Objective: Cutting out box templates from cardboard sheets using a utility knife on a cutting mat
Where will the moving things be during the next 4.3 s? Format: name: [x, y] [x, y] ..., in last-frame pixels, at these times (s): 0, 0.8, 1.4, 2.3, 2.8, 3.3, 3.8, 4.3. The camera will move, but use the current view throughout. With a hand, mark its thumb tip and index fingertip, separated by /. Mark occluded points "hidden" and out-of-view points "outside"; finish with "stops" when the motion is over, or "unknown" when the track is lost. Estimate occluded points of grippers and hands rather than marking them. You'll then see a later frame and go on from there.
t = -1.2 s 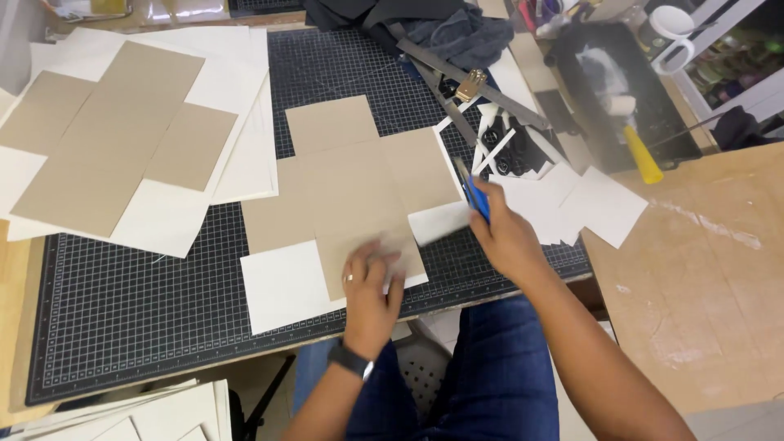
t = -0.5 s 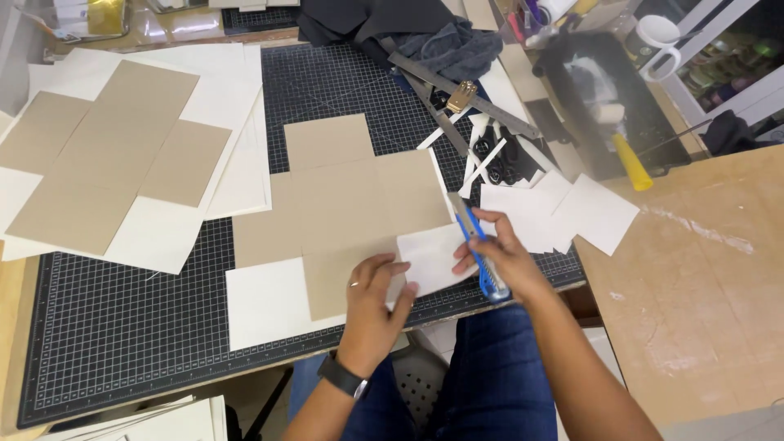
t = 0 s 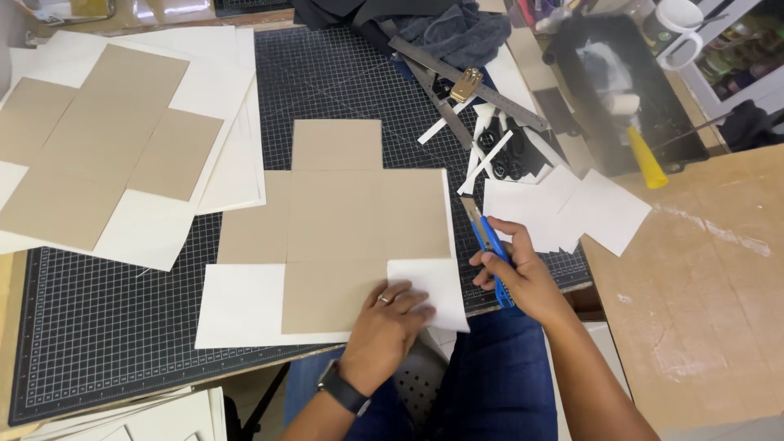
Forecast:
blue utility knife: [490, 249] [383, 305] [368, 303] [370, 300] [398, 307] [429, 321] [417, 350] [534, 292]
cross-shaped brown cardboard template: [336, 220] [286, 243] [295, 226] stops
white paper square offcut: [430, 292] [353, 351] [354, 338] [354, 338] [354, 338] [354, 338] [357, 336] [457, 283]
left hand: [421, 321]/[432, 314] [323, 317]/[308, 284] [328, 297]/[318, 266] [330, 296]/[318, 265] [327, 296]/[315, 266] [327, 296]/[314, 268] [332, 301]/[314, 267] [302, 292]/[293, 266]
right hand: [487, 257]/[488, 223] [394, 324]/[377, 293] [380, 320]/[363, 295] [381, 319]/[363, 300] [421, 332]/[395, 303] [454, 348]/[427, 319] [388, 365]/[408, 338] [502, 295]/[517, 291]

